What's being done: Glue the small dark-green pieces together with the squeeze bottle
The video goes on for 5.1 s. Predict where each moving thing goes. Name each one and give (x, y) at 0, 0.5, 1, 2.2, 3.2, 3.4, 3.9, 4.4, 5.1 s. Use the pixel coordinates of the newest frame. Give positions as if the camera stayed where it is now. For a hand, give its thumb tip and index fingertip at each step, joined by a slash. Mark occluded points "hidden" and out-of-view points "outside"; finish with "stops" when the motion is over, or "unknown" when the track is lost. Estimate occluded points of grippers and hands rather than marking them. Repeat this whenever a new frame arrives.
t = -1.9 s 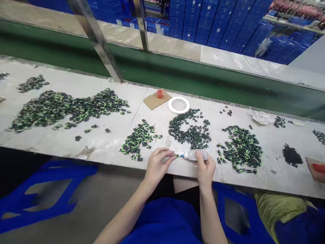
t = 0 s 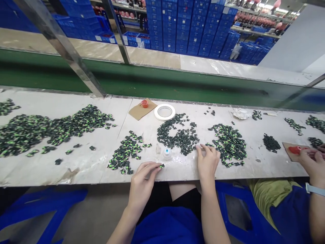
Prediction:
white squeeze bottle with blue tip: (167, 153) (167, 153) (167, 153) (167, 153) (167, 153) (167, 152) (195, 157) (189, 158) (189, 158)
small dark-green piece with lime markings: (162, 166) (175, 167) (175, 167) (180, 171) hidden hidden hidden hidden hidden
tiny dark-green piece: hidden (188, 155) (177, 164) (182, 170) hidden hidden hidden hidden hidden
left hand: (158, 168)/(161, 166) (171, 169)/(175, 167) (173, 168)/(177, 166) (179, 174)/(183, 173) (148, 145)/(150, 144) (148, 145)/(151, 146) (170, 161)/(172, 161) stops
right hand: (198, 145)/(198, 146) (190, 156)/(187, 156) (178, 166)/(175, 165) (182, 173)/(186, 166) (175, 158)/(181, 147) (163, 157)/(168, 150) (192, 159)/(192, 156) (189, 155)/(188, 159) (188, 155)/(187, 159)

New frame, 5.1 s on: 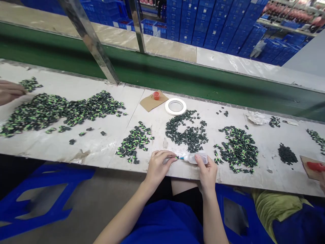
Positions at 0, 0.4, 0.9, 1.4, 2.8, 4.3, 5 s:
white squeeze bottle with blue tip: (197, 159) (197, 158) (198, 158) (205, 158) (217, 142) stops
small dark-green piece with lime markings: (177, 157) (177, 157) (177, 157) (177, 157) (182, 157) (189, 164) hidden
left hand: (175, 157)/(176, 158) (175, 158)/(175, 157) (175, 157)/(175, 157) (175, 158)/(175, 157) (180, 158)/(182, 157) (187, 165)/(190, 163) (152, 139)/(156, 139)
right hand: (196, 155)/(193, 159) (196, 155)/(194, 158) (197, 155)/(195, 158) (206, 156)/(203, 157) (191, 159)/(187, 157) (190, 167)/(192, 162) (211, 147)/(222, 144)

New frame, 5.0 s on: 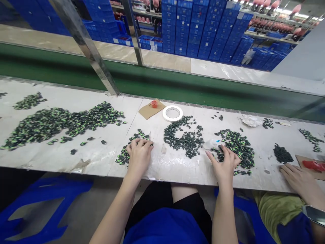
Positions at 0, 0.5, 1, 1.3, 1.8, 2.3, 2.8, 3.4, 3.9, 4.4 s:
white squeeze bottle with blue tip: (212, 144) (206, 150) (198, 162) (197, 162) (197, 163) (197, 163) (197, 163) (212, 151) (214, 145) (210, 146)
left hand: (150, 146)/(154, 145) (177, 162)/(180, 161) (175, 161)/(177, 160) stops
right hand: (208, 150)/(219, 146) (201, 155)/(207, 153) (199, 160)/(203, 170) (199, 160)/(203, 171) (198, 160)/(203, 172) (198, 160)/(202, 171) (198, 160)/(203, 172) (209, 157)/(216, 155) (207, 149)/(216, 143) (201, 155)/(198, 157)

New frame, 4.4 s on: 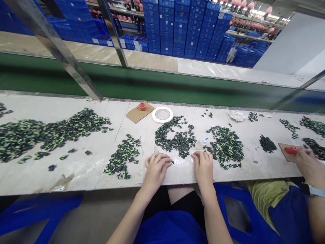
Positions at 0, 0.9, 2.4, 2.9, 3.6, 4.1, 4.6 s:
white squeeze bottle with blue tip: (202, 144) (202, 144) (202, 144) (202, 144) (206, 147) (195, 161) (191, 162)
small dark-green piece with lime markings: (172, 162) (178, 164) (180, 172) (203, 160) hidden hidden hidden
tiny dark-green piece: (192, 155) (179, 164) (181, 171) (204, 159) hidden hidden hidden
small dark-green piece with lime markings: hidden hidden hidden hidden (159, 155) (173, 160) (174, 161)
left hand: (168, 162)/(171, 163) (176, 166)/(179, 164) (174, 170)/(181, 171) (160, 161)/(163, 156) (157, 154)/(159, 155) (170, 162)/(172, 157) (171, 162)/(171, 159)
right hand: (194, 153)/(191, 156) (181, 167)/(180, 168) (179, 174)/(182, 165) (204, 162)/(205, 160) (198, 147)/(205, 146) (196, 156)/(196, 163) (192, 157)/(193, 166)

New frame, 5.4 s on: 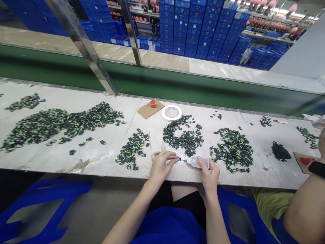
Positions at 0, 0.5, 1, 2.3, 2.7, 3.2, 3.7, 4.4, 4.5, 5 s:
white squeeze bottle with blue tip: (198, 163) (197, 162) (208, 159) (209, 144) stops
small dark-green piece with lime markings: (180, 159) (180, 159) (179, 159) (178, 159) (179, 159) (181, 159) (183, 162) (184, 165) stops
tiny dark-green piece: hidden hidden hidden (195, 154) (194, 154) (183, 159) (184, 162) (185, 165) stops
left hand: (177, 159)/(177, 157) (177, 160)/(176, 158) (177, 160)/(177, 157) (176, 160)/(178, 159) (177, 161)/(179, 159) (177, 160)/(181, 159) (180, 163)/(183, 162) (180, 168)/(185, 162) (180, 169)/(184, 162) (182, 164)/(187, 165)
right hand: (199, 157)/(201, 168) (198, 157)/(199, 167) (210, 158)/(209, 160) (197, 152)/(195, 153) (196, 151)/(194, 154) (184, 162)/(181, 161) (185, 164)/(183, 165) (186, 169)/(187, 161) (185, 169)/(187, 163) (188, 168)/(190, 158)

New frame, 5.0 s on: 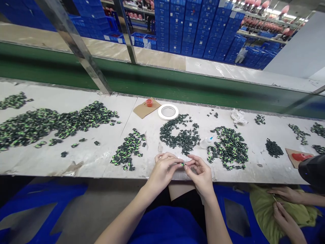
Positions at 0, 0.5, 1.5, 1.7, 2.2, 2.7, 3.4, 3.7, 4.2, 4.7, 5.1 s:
white squeeze bottle with blue tip: (206, 142) (206, 142) (213, 145) (207, 152) (191, 158) (191, 158) (191, 158) (190, 158) (197, 158) (204, 144) (204, 145)
left hand: (179, 163)/(184, 164) (179, 165)/(186, 165) (170, 155)/(172, 155) (173, 160)/(175, 161) (172, 160)/(171, 159) (172, 160)/(171, 159) (171, 160)/(171, 159) (172, 160)/(171, 159) (172, 160)/(172, 159) (173, 160)/(174, 156) (172, 160)/(174, 160)
right hand: (185, 166)/(187, 157) (182, 166)/(183, 160) (204, 149)/(212, 147) (206, 156)/(208, 153) (192, 155)/(191, 161) (192, 155)/(191, 161) (194, 155)/(193, 163) (191, 155)/(191, 162) (201, 155)/(198, 160) (197, 146)/(212, 143) (187, 154)/(186, 155)

